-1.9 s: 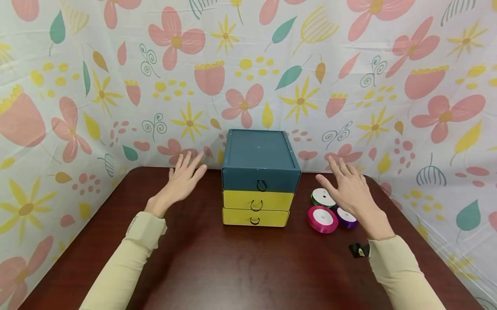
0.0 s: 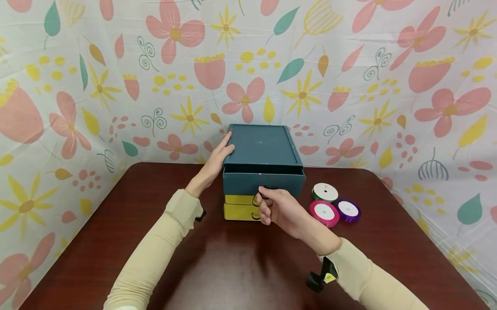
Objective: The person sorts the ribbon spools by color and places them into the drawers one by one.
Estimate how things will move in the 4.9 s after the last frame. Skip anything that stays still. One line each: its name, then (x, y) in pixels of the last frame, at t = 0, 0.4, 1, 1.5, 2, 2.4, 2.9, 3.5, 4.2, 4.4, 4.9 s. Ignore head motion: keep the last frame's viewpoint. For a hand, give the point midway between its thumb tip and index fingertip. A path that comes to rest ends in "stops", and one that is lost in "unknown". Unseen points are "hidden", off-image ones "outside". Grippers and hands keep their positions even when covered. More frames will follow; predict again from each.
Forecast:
teal drawer with loop handle: (263, 182) (264, 192) (265, 205) (266, 212) (267, 217) stops
pink ribbon spool: (324, 214) (324, 214) (324, 214) (324, 214) (324, 214) (324, 214) (324, 214) (321, 211) (321, 214) (321, 215) (320, 201)
right hand: (267, 196) (268, 212) (269, 229) (272, 239) (273, 245) (283, 270) (338, 191) (320, 210) (321, 213) (318, 213) (317, 200)

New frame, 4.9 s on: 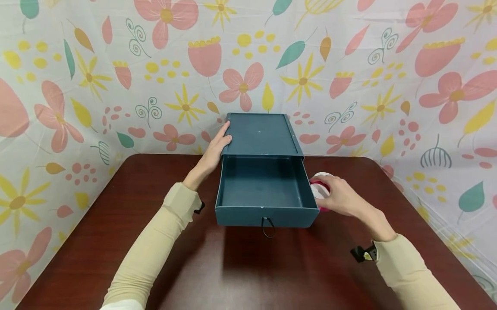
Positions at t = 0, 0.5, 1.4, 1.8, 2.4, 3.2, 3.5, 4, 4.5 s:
pink ribbon spool: (321, 193) (325, 175) (299, 168) (276, 178) (264, 180) (261, 183) stops
right hand: (318, 191) (324, 171) (297, 169) (273, 181) (263, 183) (274, 185) (275, 244) (266, 255) (272, 232)

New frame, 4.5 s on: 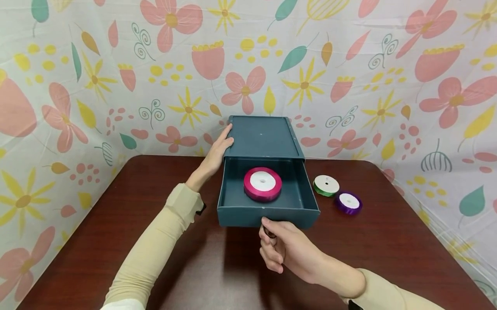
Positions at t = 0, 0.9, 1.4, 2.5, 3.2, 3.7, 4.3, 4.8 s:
teal drawer with loop handle: (267, 212) (268, 192) (266, 182) (265, 173) (264, 168) stops
yellow drawer with loop handle: hidden (247, 202) (247, 202) (247, 202) (247, 202) (247, 202) (247, 202) (263, 190)
right hand: (273, 232) (275, 209) (274, 198) (271, 185) (270, 179) (265, 197) (258, 195) (261, 195)

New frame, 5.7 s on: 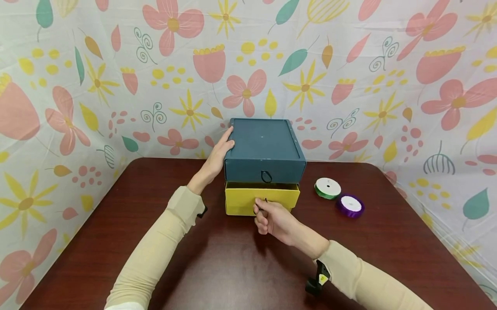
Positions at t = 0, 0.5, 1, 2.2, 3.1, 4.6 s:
yellow drawer with loop handle: (262, 198) (262, 201) (262, 206) (263, 220) (264, 227) (265, 228)
right hand: (263, 206) (264, 212) (264, 221) (266, 239) (265, 253) (323, 180)

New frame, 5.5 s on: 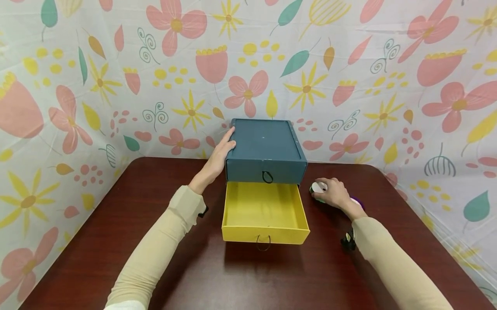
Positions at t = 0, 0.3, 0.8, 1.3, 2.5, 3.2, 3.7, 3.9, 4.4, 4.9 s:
green ribbon spool: (320, 189) (316, 189) (312, 189) (314, 190) (282, 199) (265, 199) stops
right hand: (322, 187) (318, 187) (313, 186) (315, 188) (283, 203) (268, 205) (264, 203) (267, 200) (270, 237) (261, 279)

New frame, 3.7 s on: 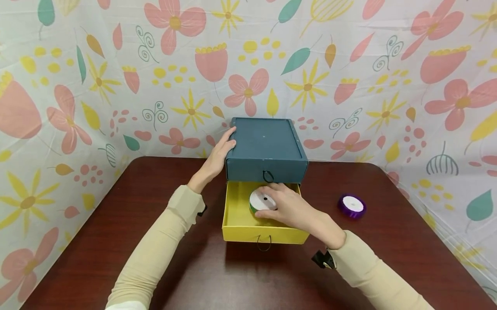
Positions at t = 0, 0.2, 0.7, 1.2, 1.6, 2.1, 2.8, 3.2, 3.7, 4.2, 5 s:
yellow drawer with loop handle: (266, 229) (266, 229) (266, 229) (266, 229) (266, 230) (266, 227) (266, 220) (266, 210) (265, 201) (264, 196) (263, 191)
right hand: (264, 203) (268, 200) (270, 238) (262, 280) (262, 249) (267, 245) (267, 234) (267, 225) (267, 214) (266, 207) (265, 204)

